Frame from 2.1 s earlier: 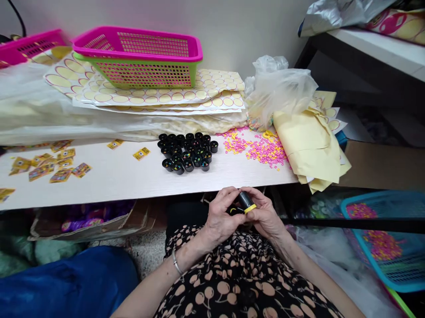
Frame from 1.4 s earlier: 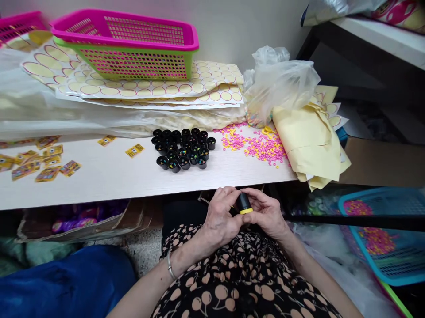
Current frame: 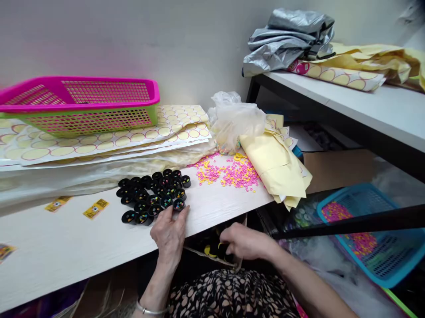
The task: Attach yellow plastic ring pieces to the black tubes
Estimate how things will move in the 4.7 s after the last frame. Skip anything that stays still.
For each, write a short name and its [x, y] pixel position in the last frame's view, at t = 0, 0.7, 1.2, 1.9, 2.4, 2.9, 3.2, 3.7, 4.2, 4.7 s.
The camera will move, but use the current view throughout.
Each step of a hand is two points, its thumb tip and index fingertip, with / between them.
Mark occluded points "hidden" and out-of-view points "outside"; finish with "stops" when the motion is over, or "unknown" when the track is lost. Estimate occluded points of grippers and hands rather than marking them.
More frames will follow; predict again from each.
black tube: [179, 206] [209, 203] [210, 203] [208, 204] [208, 206] [210, 204] [210, 203] [209, 203] [210, 203] [208, 206]
yellow plastic ring piece: hidden hidden hidden hidden hidden hidden hidden hidden [227, 197] [213, 201]
left hand: [184, 208]/[177, 209] [215, 206]/[211, 202] [219, 208]/[215, 203] [216, 207]/[216, 205] [213, 207]/[215, 204] [218, 208]/[214, 204] [216, 208]/[214, 204] [217, 208]/[214, 203] [219, 209]/[212, 199] [216, 209]/[215, 208]
right hand: [229, 245]/[225, 247] [249, 198]/[246, 202] [233, 200]/[234, 204] [213, 200]/[212, 205] [214, 201]/[212, 207] [236, 160]/[235, 157] [235, 157]/[233, 155] [232, 170]/[228, 172] [227, 202]/[227, 195] [213, 206]/[213, 200]

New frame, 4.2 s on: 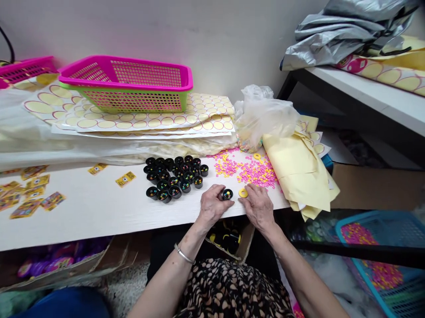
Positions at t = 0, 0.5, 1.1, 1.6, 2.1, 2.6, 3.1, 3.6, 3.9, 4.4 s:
black tube: [226, 194] [224, 197] [229, 197] [229, 199] [230, 200] [230, 196] [228, 209] [250, 236] [254, 243] [233, 245]
yellow plastic ring piece: [243, 193] [230, 193] [231, 193] [230, 195] [231, 196] [235, 192] [239, 209] [255, 235] [258, 241] [237, 240]
left hand: [233, 202]/[228, 191] [230, 202]/[229, 200] [229, 187]/[230, 194] [233, 187]/[232, 193] [232, 186]/[230, 194] [229, 189]/[229, 196] [242, 215]/[244, 206] [254, 237]/[262, 233] [256, 244]/[259, 243] [236, 245]/[240, 247]
right hand: [243, 198]/[243, 190] [229, 198]/[230, 193] [227, 198]/[228, 195] [232, 187]/[228, 190] [231, 189]/[229, 192] [228, 195]/[233, 192] [255, 212]/[247, 199] [256, 241]/[245, 216] [255, 251]/[246, 224] [233, 253]/[225, 233]

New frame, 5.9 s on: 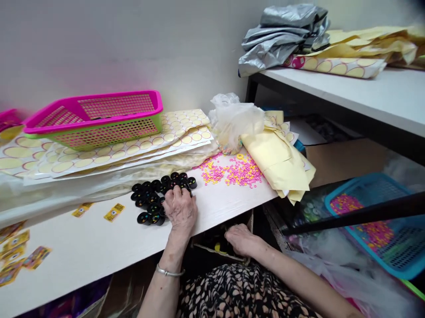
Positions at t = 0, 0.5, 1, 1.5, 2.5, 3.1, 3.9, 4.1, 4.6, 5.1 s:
black tube: hidden [219, 198] [224, 197] [224, 198] [222, 199] [224, 197] [222, 200] [222, 199] [226, 202] [227, 204]
yellow plastic ring piece: [240, 156] [240, 156] [240, 156] [240, 156] [240, 156] [234, 170] [224, 195] [223, 194] [228, 199] [227, 198]
left hand: [193, 197]/[188, 194] [222, 200]/[221, 193] [229, 201]/[225, 193] [230, 203]/[225, 193] [226, 201]/[227, 199] [225, 201]/[224, 195] [226, 201]/[227, 198] [223, 202]/[225, 193] [224, 191]/[228, 194] [223, 189]/[226, 194]
right hand: [236, 243]/[231, 244] [260, 186]/[257, 189] [246, 196]/[245, 200] [239, 196]/[239, 199] [225, 197]/[223, 201] [239, 157]/[238, 156] [226, 198]/[222, 197] [225, 198]/[222, 197] [224, 190]/[223, 195] [222, 187]/[225, 194]

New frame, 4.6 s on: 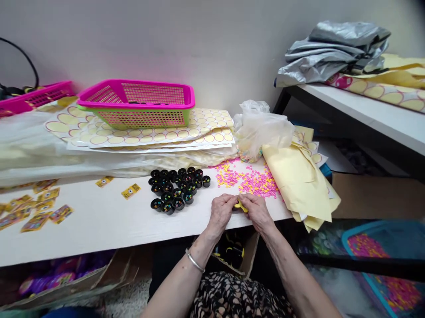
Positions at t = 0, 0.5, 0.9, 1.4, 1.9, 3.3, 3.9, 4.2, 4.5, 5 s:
black tube: [236, 208] [237, 208] [235, 206] [237, 210] [234, 212] [240, 228] [265, 262] [257, 258] [260, 266] [250, 259]
yellow plastic ring piece: [239, 205] [238, 204] [237, 201] [239, 204] [237, 208] [248, 225] [269, 258] [260, 254] [262, 261] [253, 257]
left hand: [238, 197]/[240, 200] [237, 195]/[238, 200] [237, 196]/[239, 201] [240, 198]/[241, 203] [239, 201]/[238, 206] [250, 232]/[252, 222] [271, 264]/[275, 255] [261, 257]/[268, 253] [268, 269]/[268, 261] [254, 264]/[259, 253]
right hand: [238, 196]/[235, 200] [236, 192]/[237, 200] [239, 203]/[237, 200] [245, 203]/[240, 201] [239, 198]/[239, 206] [258, 256]/[249, 218] [267, 273]/[262, 236] [260, 258]/[255, 237] [261, 280]/[249, 245] [250, 268]/[240, 240]

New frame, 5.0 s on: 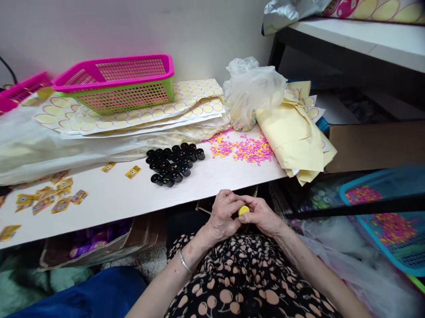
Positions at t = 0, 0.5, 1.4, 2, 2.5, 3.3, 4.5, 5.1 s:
black tube: [177, 177] [177, 177] [182, 183] [220, 173] stops
left hand: [244, 216]/[249, 207] [175, 184]/[169, 184] [187, 182]/[181, 182] [223, 177]/[220, 168] [226, 178]/[221, 168] [222, 177]/[224, 174] [222, 177]/[225, 172] [226, 177]/[224, 173]
right hand: [239, 219]/[232, 199] [237, 216]/[231, 216] [256, 163]/[257, 164] [236, 173]/[235, 176] [237, 169]/[235, 173] [223, 171]/[221, 177] [223, 170]/[220, 176] [227, 169]/[225, 169]

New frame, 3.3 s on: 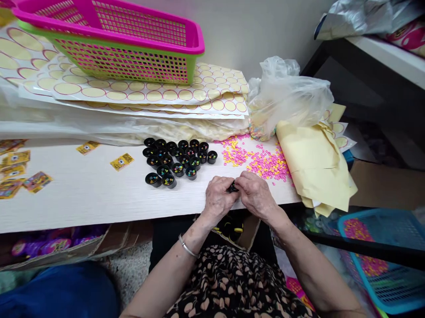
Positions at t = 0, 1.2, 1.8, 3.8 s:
left hand: [236, 190]/[238, 187] [235, 189]/[239, 184] [240, 191]/[238, 185] [247, 193]/[235, 176]
right hand: [240, 185]/[236, 190] [241, 184]/[236, 191] [249, 185]/[244, 183] unknown

